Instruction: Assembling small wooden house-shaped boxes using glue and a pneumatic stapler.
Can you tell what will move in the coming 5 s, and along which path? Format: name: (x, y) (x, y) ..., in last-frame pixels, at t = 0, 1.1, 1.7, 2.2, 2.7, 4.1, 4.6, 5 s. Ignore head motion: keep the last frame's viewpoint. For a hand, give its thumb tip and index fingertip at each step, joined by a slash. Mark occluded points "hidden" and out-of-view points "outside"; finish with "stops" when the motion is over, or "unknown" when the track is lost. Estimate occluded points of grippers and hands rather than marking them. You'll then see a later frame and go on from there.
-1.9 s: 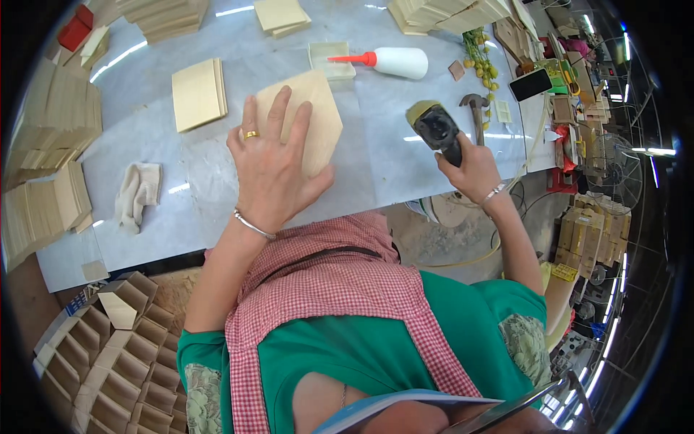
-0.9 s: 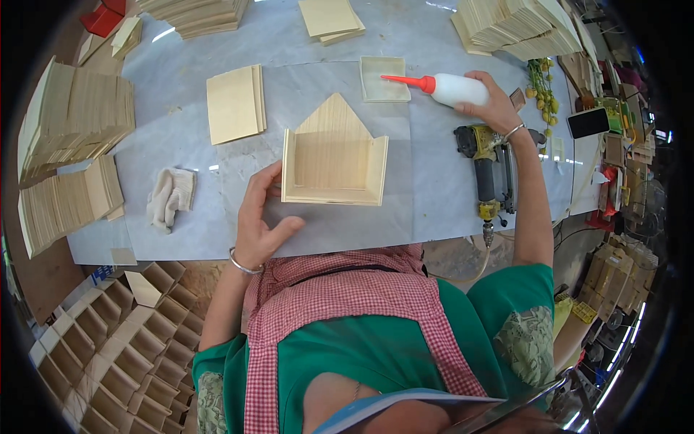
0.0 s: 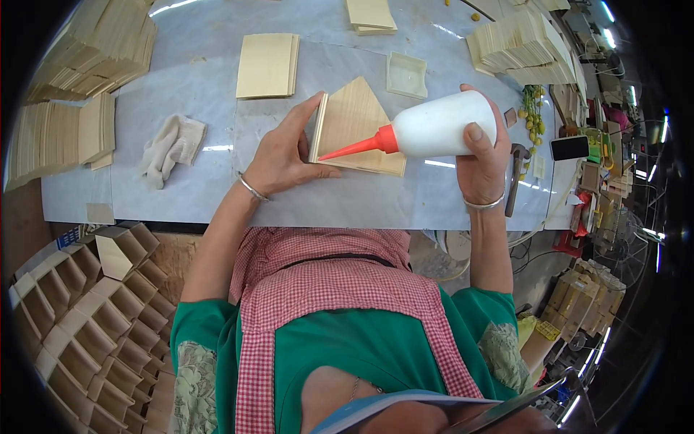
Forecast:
white glue bottle with red nozzle: (432, 127) (428, 92) (435, 107) (435, 132) (473, 157) (493, 120) (454, 89) (448, 96)
left hand: (335, 178)/(322, 98) (338, 179)/(324, 98) (337, 182)/(324, 97) (337, 178)/(323, 95) (332, 178)/(318, 95) (310, 174)/(303, 104) outside outside
right hand: (471, 123)/(466, 88) (461, 85)/(463, 61) (474, 98)/(470, 75) (469, 126)/(472, 95) (502, 157)/(508, 126) (522, 120)/(520, 106) (483, 80)/(470, 82) (476, 89)/(480, 87)

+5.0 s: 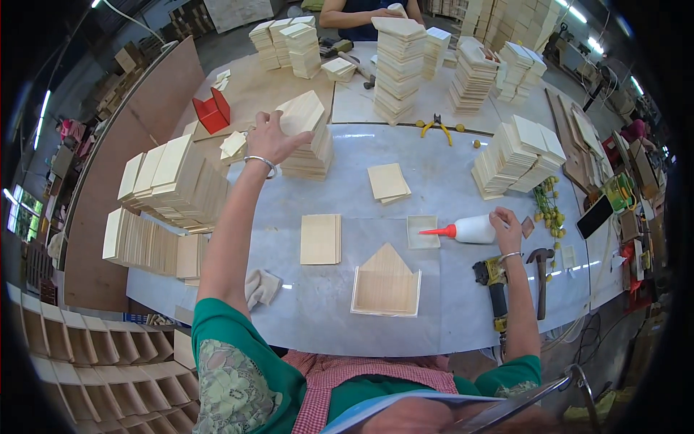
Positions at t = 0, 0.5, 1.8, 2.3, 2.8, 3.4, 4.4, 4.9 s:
house-shaped wooden box body: (386, 285) (386, 285) (384, 288) (386, 277) (385, 276) (390, 275) stops
yellow pneumatic stapler: (496, 289) (496, 289) (496, 289) (496, 289) (496, 289) (496, 289) (503, 282) (493, 314)
pentagonal wooden panel: (300, 112) (366, 212) (387, 279) (391, 269) stops
left hand: (309, 135)/(276, 114) (301, 223)/(364, 220) (355, 308)/(348, 292) (354, 291)/(352, 286) (348, 291)/(349, 284) (360, 296)/(360, 281) stops
right hand: (491, 214)/(496, 209) (407, 235)/(405, 223) (425, 309)/(426, 298) (423, 301)/(426, 299) (424, 300)/(426, 302) (426, 301)/(429, 303) (490, 302)/(512, 278) (486, 329)/(492, 320)

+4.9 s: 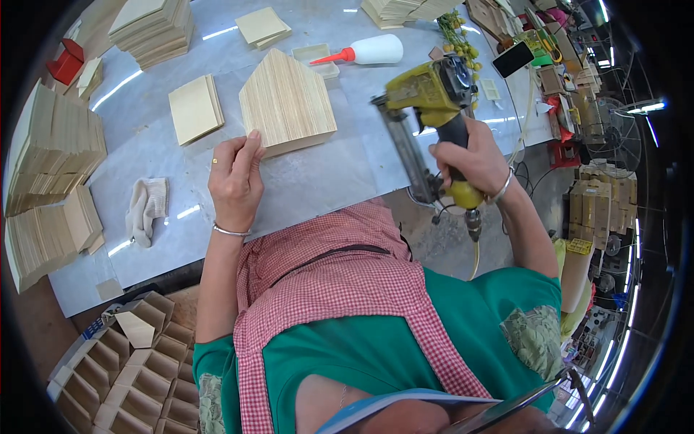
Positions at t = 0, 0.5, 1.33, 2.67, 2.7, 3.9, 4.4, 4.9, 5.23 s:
house-shaped wooden box body: (290, 117) (289, 117) (283, 117) (264, 116) (262, 117) (275, 125) stops
yellow pneumatic stapler: (434, 128) (400, 133) (362, 132) (327, 131) (335, 128) (409, 98) (412, 100) (408, 101) (374, 68)
pentagonal wooden panel: (286, 101) (285, 100) (278, 100) (268, 97) (266, 98) (283, 106) (281, 106) stops
left hand: (258, 149)/(258, 131) (260, 147)/(260, 130) (264, 148)/(263, 130) (250, 152)/(252, 125) (250, 147)/(250, 122) (269, 110)/(276, 106) (268, 109)/(272, 110) stops
right hand: (432, 146)/(433, 138) (404, 168)/(410, 162) (374, 172)/(382, 165) (350, 171)/(358, 159) (354, 170)/(363, 158) (428, 130)/(428, 120) (429, 135)/(428, 120) (427, 137)/(429, 127) (385, 109)/(382, 87)

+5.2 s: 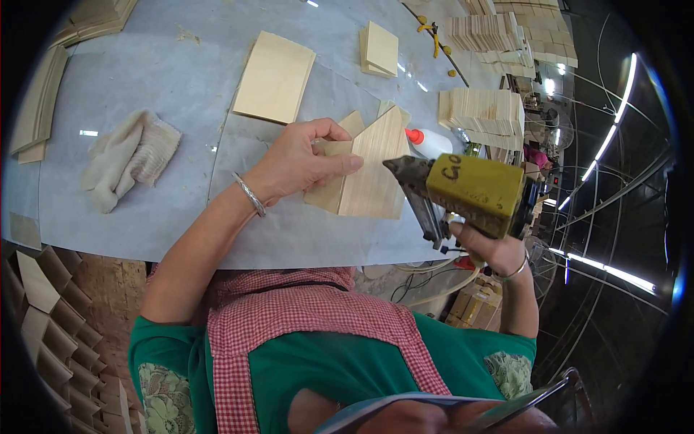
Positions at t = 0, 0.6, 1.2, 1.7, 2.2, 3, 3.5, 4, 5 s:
house-shaped wooden box body: (345, 170) (345, 170) (344, 170) (343, 168) (344, 170) (360, 169) (368, 176) (352, 188) (388, 205)
yellow pneumatic stapler: (464, 201) (441, 169) (440, 171) (439, 215) (436, 218) (429, 209) (423, 204) (428, 218) (428, 218)
pentagonal wooden panel: (374, 166) (374, 168) (374, 169) (375, 160) (377, 161) (381, 165) (376, 176) (364, 181) (410, 198)
left hand: (362, 162)/(349, 150) (362, 165)/(348, 156) (361, 167)/(349, 155) (362, 164)/(343, 139) (364, 165)/(344, 139) (329, 238)/(335, 205) (344, 156)/(319, 105) (345, 148)/(348, 102) (347, 218)/(382, 192)
right hand: (451, 235)/(453, 212) (435, 204)/(440, 177) (443, 207)/(445, 185) (452, 255)/(458, 228) (445, 256)/(449, 223) (423, 241)/(429, 223) (413, 215)/(436, 201) (386, 205)/(389, 184) (370, 188)/(354, 180)

